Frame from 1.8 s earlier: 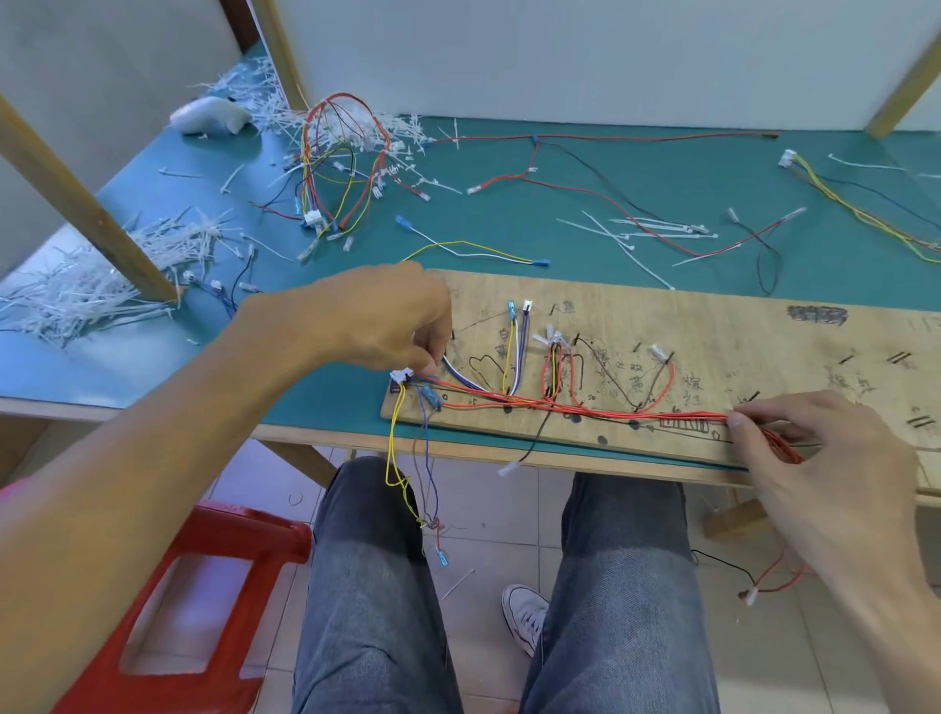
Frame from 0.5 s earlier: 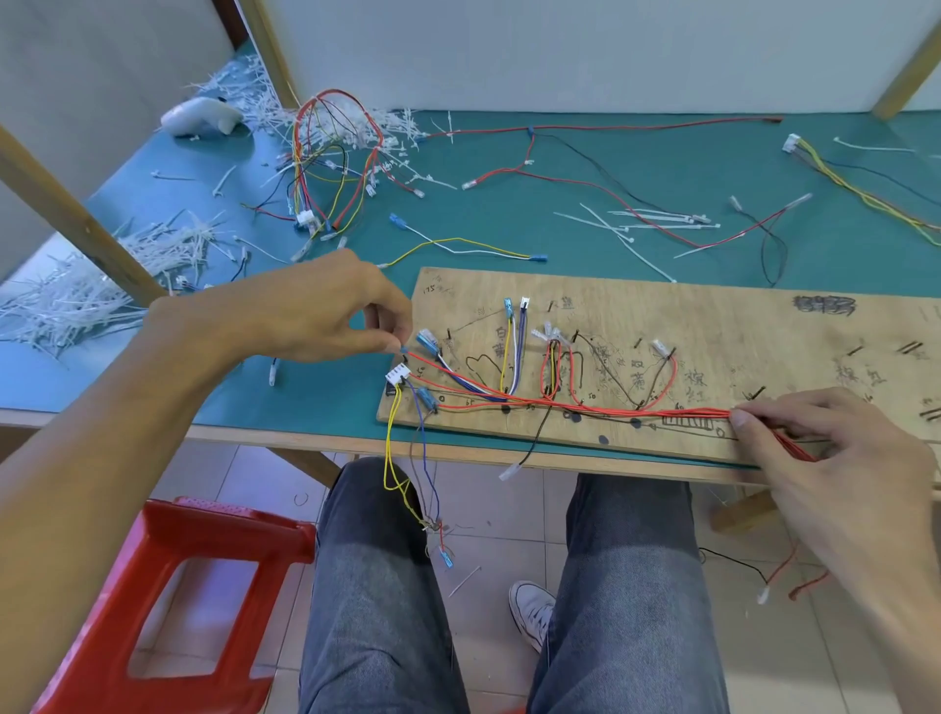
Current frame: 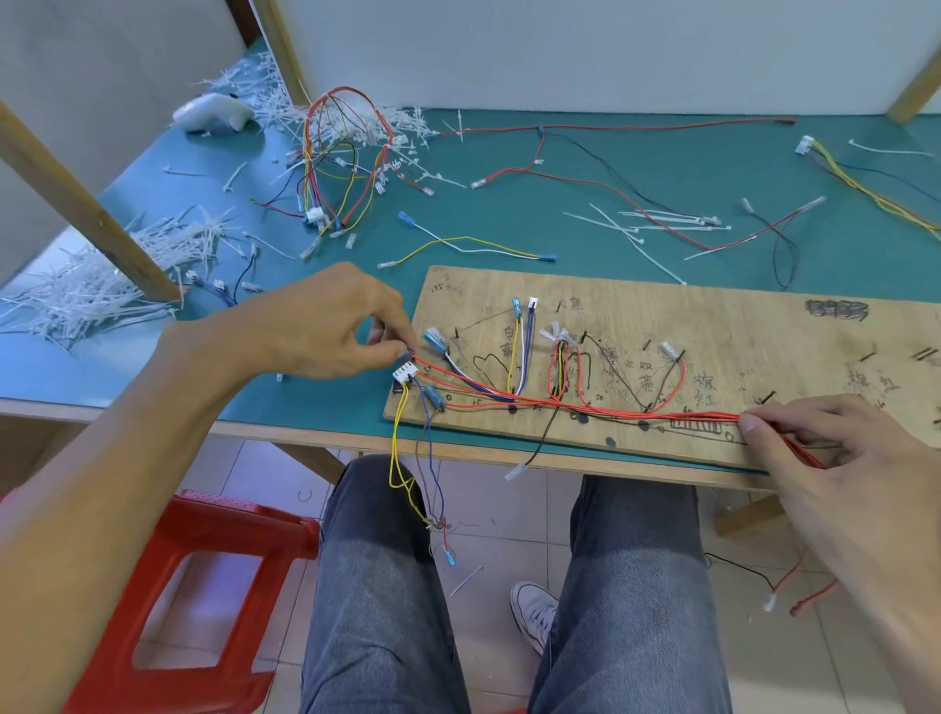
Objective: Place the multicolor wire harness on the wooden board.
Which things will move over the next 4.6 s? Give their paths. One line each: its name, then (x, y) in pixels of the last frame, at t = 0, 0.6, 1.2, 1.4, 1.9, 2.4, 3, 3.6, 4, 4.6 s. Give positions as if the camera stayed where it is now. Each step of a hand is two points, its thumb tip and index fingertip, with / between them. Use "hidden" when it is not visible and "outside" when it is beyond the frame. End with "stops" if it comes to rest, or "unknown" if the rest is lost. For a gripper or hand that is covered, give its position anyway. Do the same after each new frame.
left hand: (402, 349)/(420, 357) (393, 345)/(409, 352) (400, 363)/(416, 357) (395, 362)/(403, 359) (429, 369)/(450, 362) (526, 438)/(553, 403) (522, 441)/(558, 397) (616, 478)/(659, 398) (623, 484)/(656, 396) (585, 507)/(622, 438)
right hand: (748, 410)/(750, 416) (753, 414)/(748, 416) (755, 415)/(750, 415) (753, 414)/(748, 414) (782, 416)/(763, 409) (805, 453)/(793, 421) (845, 478)/(771, 417) (838, 487)/(759, 436) (837, 474)/(767, 418) (820, 458)/(806, 401)

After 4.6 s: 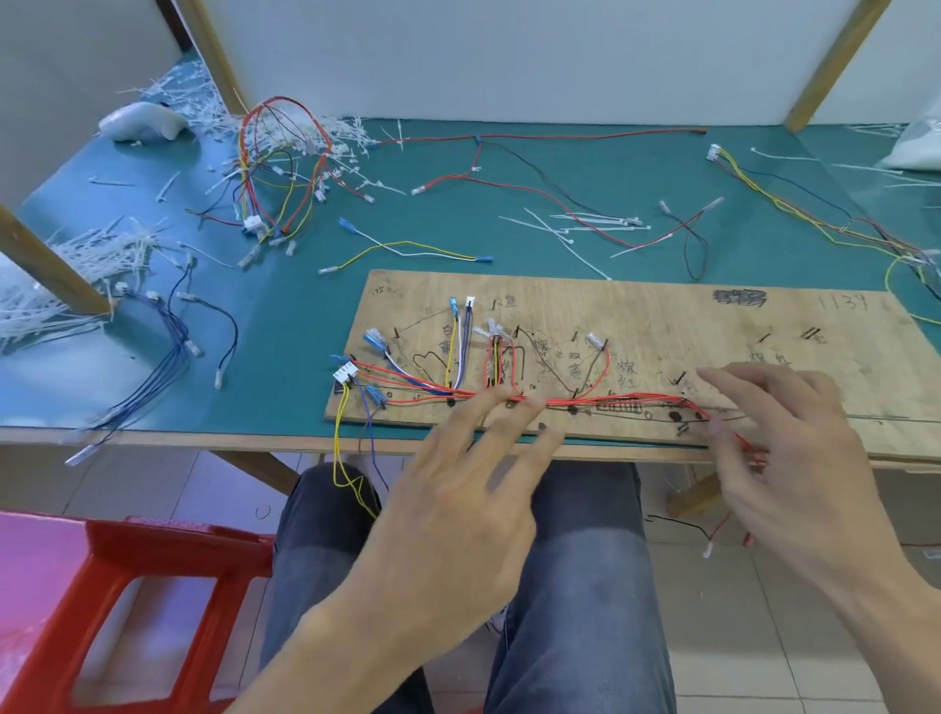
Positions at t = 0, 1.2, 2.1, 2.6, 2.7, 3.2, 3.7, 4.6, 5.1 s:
left hand: (514, 484)/(545, 418) (362, 453)/(358, 437) (383, 450)/(369, 426) (369, 455)/(366, 427) (368, 457)/(364, 426) (382, 460)/(393, 413) (421, 465)/(440, 399) (444, 480)/(450, 391) (422, 475)/(434, 387)
right hand: (724, 428)/(710, 377) (366, 468)/(363, 485) (403, 473)/(402, 483) (510, 508)/(515, 527) (515, 500)/(525, 517) (524, 518)/(510, 510) (569, 434)/(559, 426) (459, 279)/(478, 291) (456, 289)/(475, 300)

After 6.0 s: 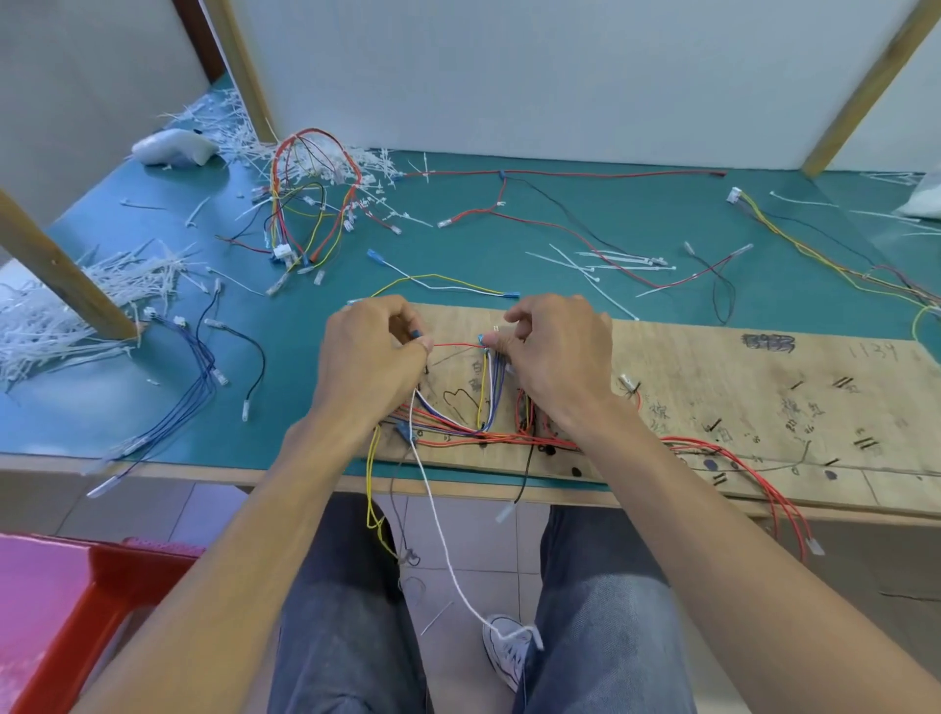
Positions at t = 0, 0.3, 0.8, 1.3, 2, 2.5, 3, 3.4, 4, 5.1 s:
left hand: (424, 343)/(422, 345) (418, 362)/(419, 359) (416, 363)/(420, 367) (420, 367)/(417, 363) (467, 361)/(500, 347) (479, 411)/(502, 411) (489, 429)/(508, 412) (479, 458)/(493, 430) (475, 475)/(484, 440) (686, 510)/(711, 453)
right hand: (483, 326)/(509, 313) (479, 330)/(503, 321) (406, 462)/(420, 469) (468, 452)/(481, 477) (481, 510)/(502, 538) (495, 514)/(511, 540) (513, 509)/(524, 531) (580, 487)/(588, 504) (731, 455)/(748, 470) (737, 426)/(719, 427)

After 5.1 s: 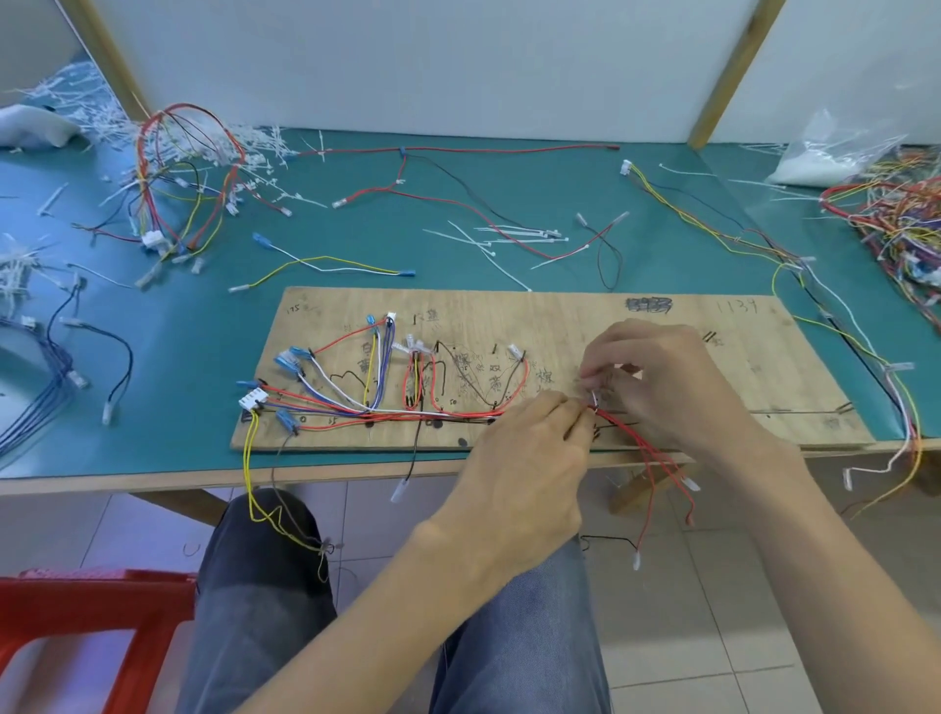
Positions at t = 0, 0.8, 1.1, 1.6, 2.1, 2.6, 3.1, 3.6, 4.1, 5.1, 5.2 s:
multicolor wire harness: (434, 414) (436, 415) (430, 416) (425, 416) (428, 417) (418, 419) (416, 421) (407, 425) (424, 420) (431, 415) (432, 414)
left hand: (562, 467)/(586, 411) (548, 479)/(579, 403) (297, 454)/(277, 468) (246, 486)/(243, 481) (248, 472)/(249, 479) (262, 485)/(235, 475) (205, 488)/(205, 467) (252, 462)/(266, 462) (377, 493)/(385, 428) (474, 483)/(474, 403) (474, 484)/(477, 405)
right hand: (613, 383)/(593, 386) (584, 382)/(592, 387) (609, 407)/(607, 378) (477, 448)/(469, 423) (303, 528)/(301, 509) (251, 554)/(245, 550) (200, 546)/(207, 562) (398, 563)/(396, 580) (551, 495)/(545, 486) (571, 391)/(566, 404) (559, 377)/(557, 388)

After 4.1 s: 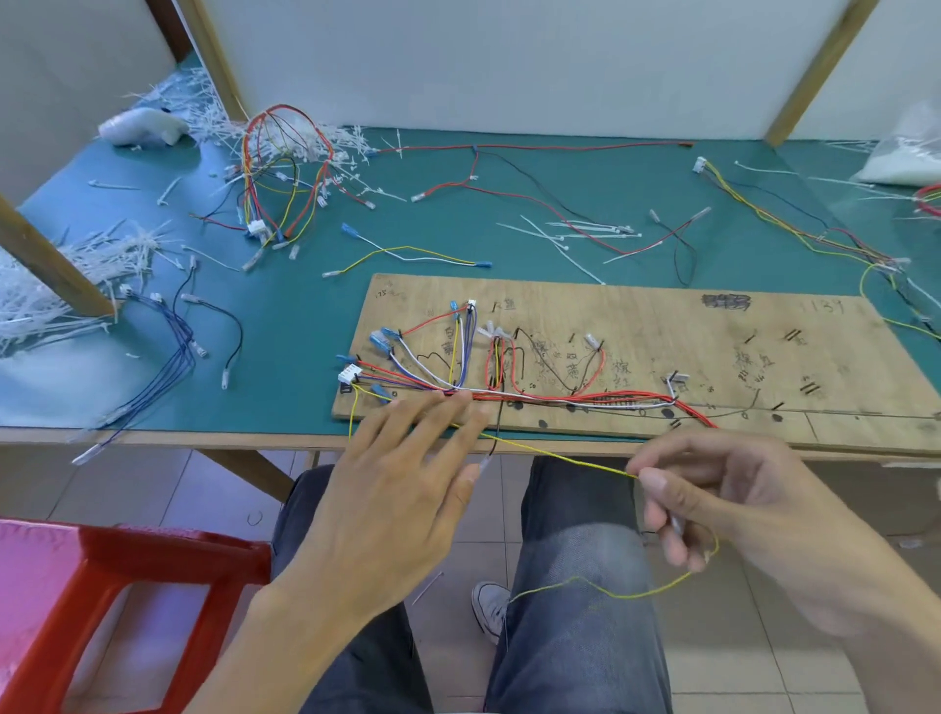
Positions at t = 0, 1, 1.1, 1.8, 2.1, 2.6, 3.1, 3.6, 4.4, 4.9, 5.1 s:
left hand: (469, 464)/(475, 405) (554, 463)/(557, 387) (555, 464)/(560, 389) (536, 491)/(551, 407) (581, 366)/(558, 395) (538, 295)/(531, 315) (545, 320)/(531, 332) (554, 356)/(539, 369) (561, 401)/(549, 423) (580, 406)/(571, 402) (579, 415)/(576, 391)
right hand: (650, 471)/(635, 467) (658, 379)/(651, 392) (644, 366)/(641, 377) (566, 317)/(582, 337) (570, 314)/(580, 334) (572, 311)/(585, 331) (560, 335)/(559, 337) (561, 357)/(551, 353) (558, 479)/(557, 476) (687, 418)/(689, 416) (681, 384)/(687, 400)

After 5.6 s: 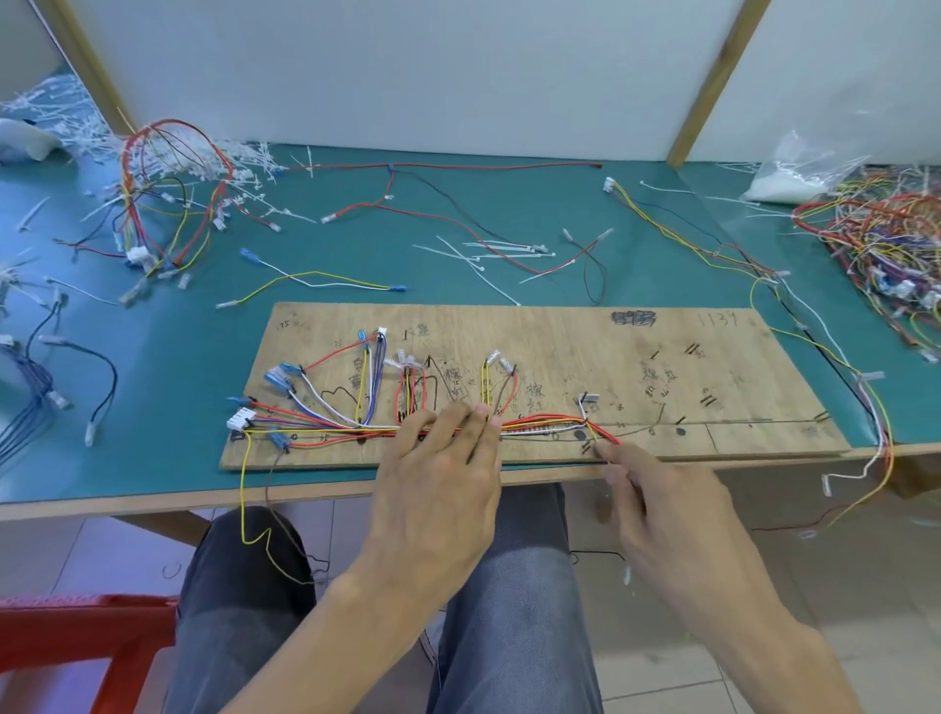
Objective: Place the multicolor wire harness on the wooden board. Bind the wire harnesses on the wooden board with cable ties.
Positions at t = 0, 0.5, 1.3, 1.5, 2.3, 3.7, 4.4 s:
multicolor wire harness: (423, 428) (423, 430) (430, 429) (431, 430) (433, 431) (415, 433) (398, 452)
white cable tie: (478, 271) (478, 271) (478, 271) (478, 271) (448, 289) (342, 452) (329, 628)
left hand: (483, 456)/(482, 422) (486, 463)/(485, 426) (479, 482)/(483, 443) (479, 480)/(480, 445) (484, 466)/(502, 408) (270, 522)/(258, 526) (252, 485)/(263, 492)
right hand: (610, 471)/(590, 444) (603, 488)/(600, 478) (536, 363)/(540, 375) (512, 294)/(520, 300) (484, 294)/(492, 283) (345, 422)/(343, 423) (299, 566)/(307, 599)

